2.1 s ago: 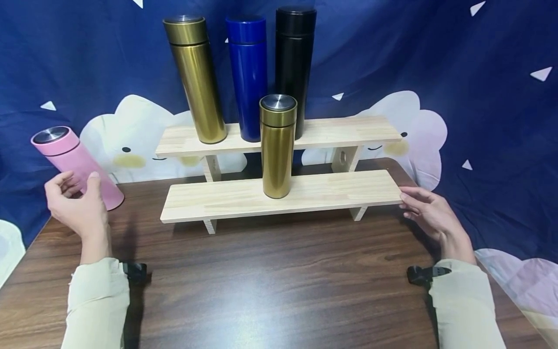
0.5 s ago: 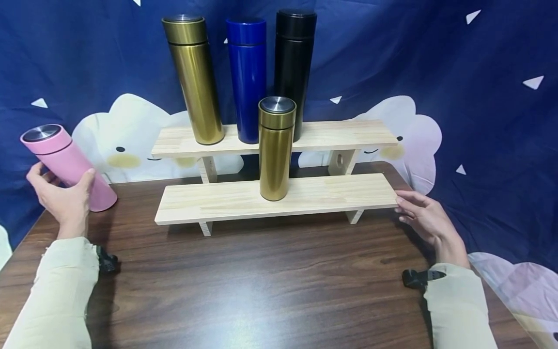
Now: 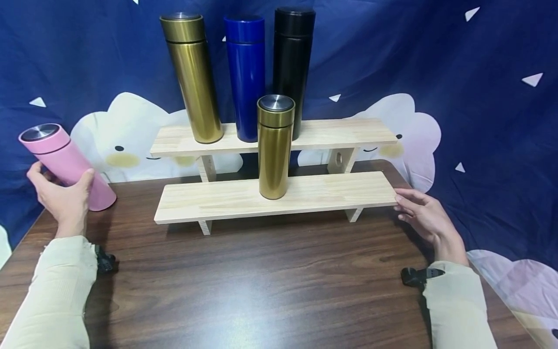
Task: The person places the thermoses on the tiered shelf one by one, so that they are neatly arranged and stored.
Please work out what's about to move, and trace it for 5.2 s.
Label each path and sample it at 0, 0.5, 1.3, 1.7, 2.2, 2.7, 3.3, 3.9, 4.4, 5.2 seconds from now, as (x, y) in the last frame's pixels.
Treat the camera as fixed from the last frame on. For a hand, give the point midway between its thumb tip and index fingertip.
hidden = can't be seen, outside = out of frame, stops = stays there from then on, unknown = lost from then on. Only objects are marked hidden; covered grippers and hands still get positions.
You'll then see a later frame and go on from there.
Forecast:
pink thermos: (68, 167) (68, 168) (64, 158) (66, 154) (73, 157) (88, 161) (103, 159) (122, 161) (133, 162) (147, 163)
left hand: (76, 163) (77, 165) (73, 157) (76, 155) (83, 158) (94, 161) (107, 162) (123, 165) (134, 167) (147, 170)

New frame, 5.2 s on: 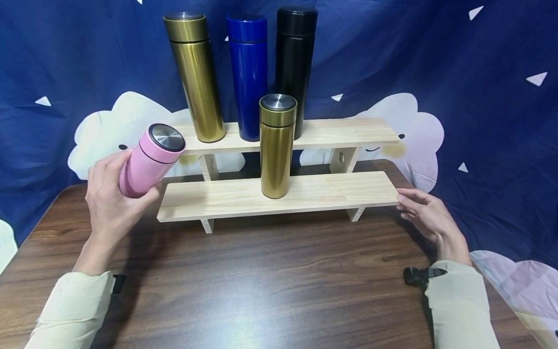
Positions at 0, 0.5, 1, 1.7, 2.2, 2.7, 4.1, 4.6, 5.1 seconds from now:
pink thermos: (150, 162) (159, 160) (168, 158) (185, 146) (195, 139) (205, 134) (218, 131) (215, 143) (220, 145)
left hand: (151, 168) (159, 166) (168, 163) (183, 152) (193, 146) (203, 142) (218, 140) (220, 140) (226, 142)

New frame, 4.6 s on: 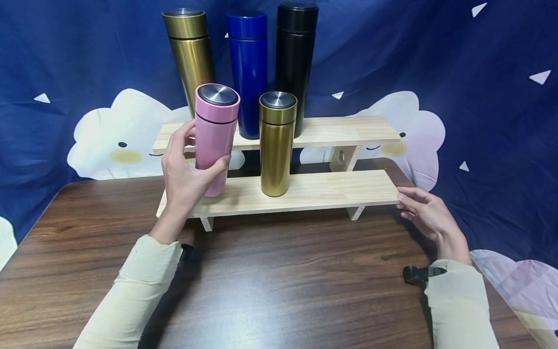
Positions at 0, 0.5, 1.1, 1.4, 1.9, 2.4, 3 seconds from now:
pink thermos: (214, 141) (220, 143) (224, 145) stops
left hand: (220, 138) (225, 140) (229, 142) stops

